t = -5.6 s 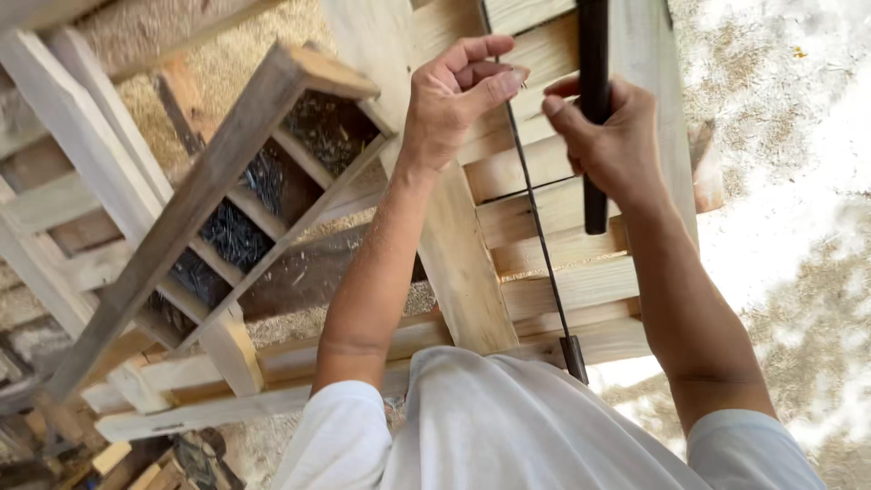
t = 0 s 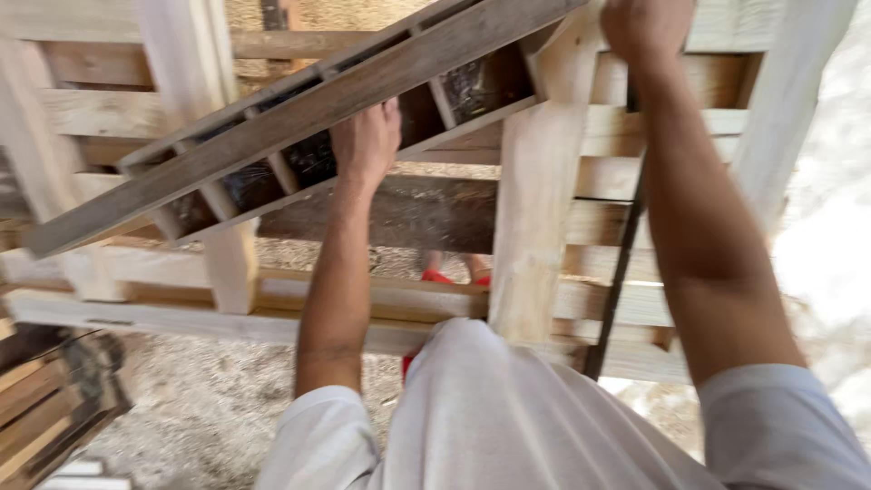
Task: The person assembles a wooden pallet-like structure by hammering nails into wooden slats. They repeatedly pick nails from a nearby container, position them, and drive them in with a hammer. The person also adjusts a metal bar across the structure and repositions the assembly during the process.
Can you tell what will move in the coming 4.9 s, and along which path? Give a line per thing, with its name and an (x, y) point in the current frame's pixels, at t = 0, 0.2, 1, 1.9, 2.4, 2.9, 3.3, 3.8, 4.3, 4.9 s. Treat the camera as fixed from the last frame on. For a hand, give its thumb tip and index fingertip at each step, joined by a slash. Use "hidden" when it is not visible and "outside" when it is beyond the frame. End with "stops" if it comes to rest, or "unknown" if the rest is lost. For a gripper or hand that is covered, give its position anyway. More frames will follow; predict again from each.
black claw hammer: hidden hidden (594, 425) (537, 397) (543, 396) (574, 442) (527, 394) (527, 386) (543, 395) (527, 394)
small bunch of nails: hidden hidden hidden hidden hidden hidden hidden hidden (518, 354) (495, 392)
left hand: (395, 99)/(386, 91) (407, 117)/(406, 105) (500, 297)/(500, 292) (530, 350)/(534, 344) unknown

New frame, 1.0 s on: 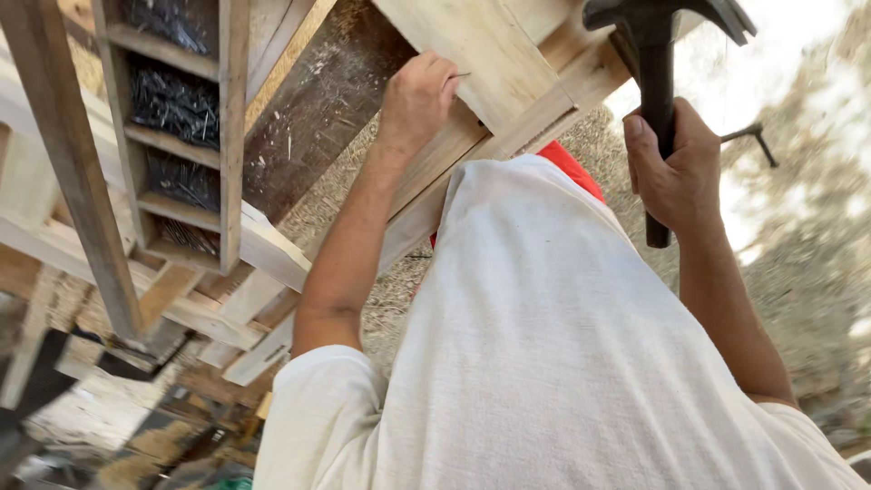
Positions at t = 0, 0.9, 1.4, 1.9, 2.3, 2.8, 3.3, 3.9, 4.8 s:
black claw hammer: (657, 95) (591, 137) (606, 133) (654, 139) (582, 145) (581, 140) (585, 126) (566, 141) (561, 175)
small bunch of nails: hidden hidden hidden hidden hidden hidden (523, 112) (528, 170) hidden
left hand: (462, 76)/(456, 72) (549, 99)/(547, 89) unknown
right hand: (629, 117)/(635, 131) (587, 170)/(604, 171) (588, 160)/(600, 171) (629, 183)/(634, 190) (579, 164)/(592, 170) (569, 170)/(582, 169) (550, 151)/(556, 154) (548, 172)/(559, 183) (544, 203)/(556, 203)

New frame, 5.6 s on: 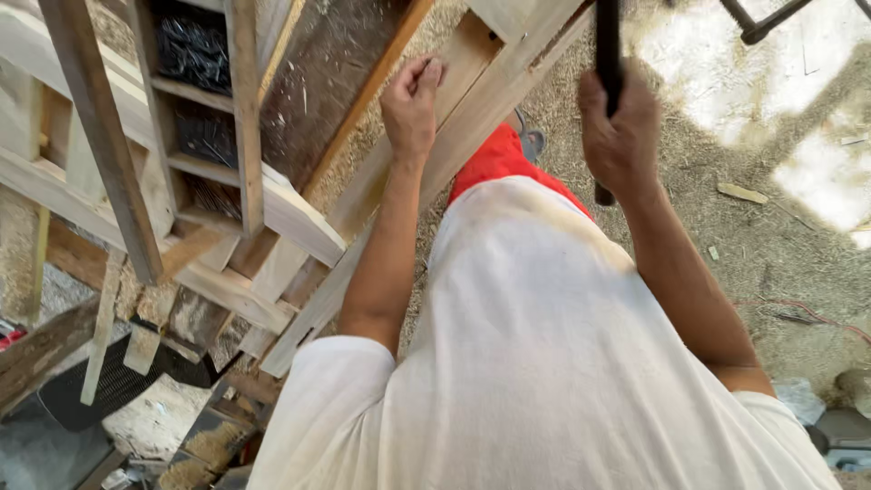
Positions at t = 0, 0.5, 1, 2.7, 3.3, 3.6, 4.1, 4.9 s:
black claw hammer: (608, 61) (565, 69) outside outside outside outside outside outside
small bunch of nails: (441, 64) (451, 52) outside hidden outside outside outside hidden
left hand: (436, 68)/(437, 58) (441, 40)/(450, 34) outside outside outside outside outside outside
right hand: (585, 83)/(590, 95) (566, 109)/(586, 110) outside/(610, 10) outside outside outside outside outside

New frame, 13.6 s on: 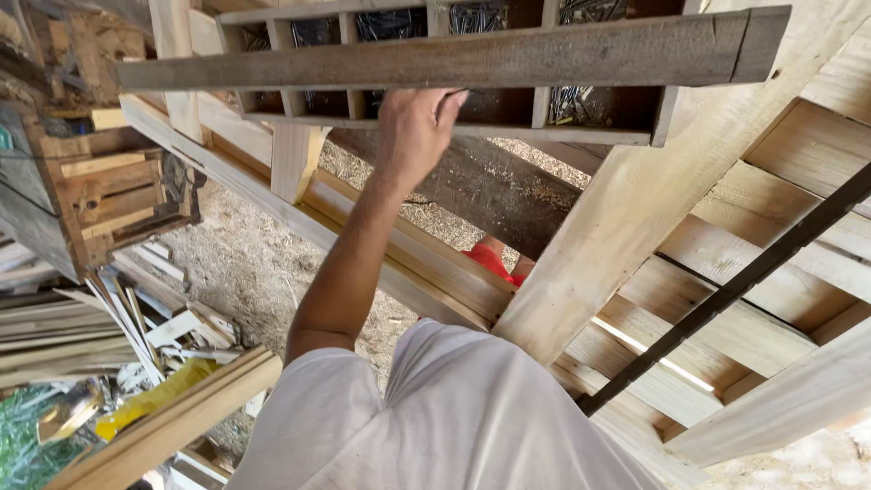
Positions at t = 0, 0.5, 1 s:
left hand: (468, 104)/(463, 98) (466, 88)/(462, 73) (551, 128)/(554, 89)

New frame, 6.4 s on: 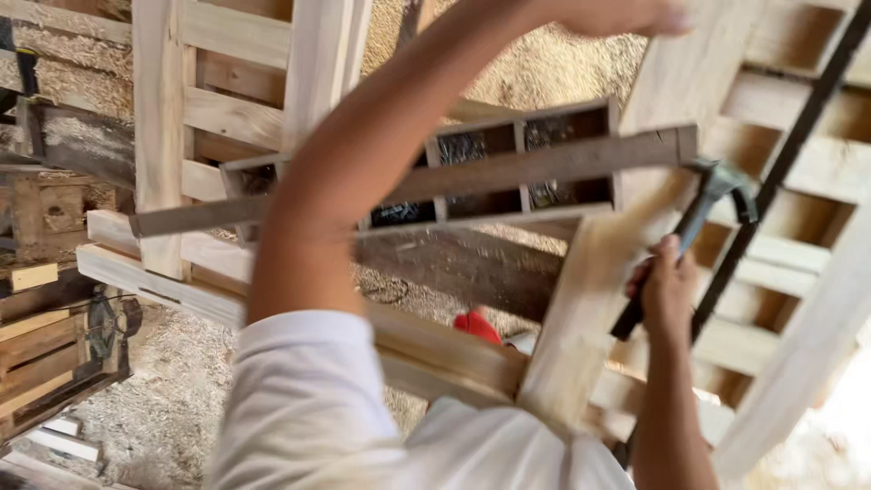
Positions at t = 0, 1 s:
black claw hammer: (682, 237) (617, 307)
wooden compartment nail box with handle: (429, 177) (443, 204)
right hand: (668, 234)/(652, 249) (680, 487)/(680, 482)

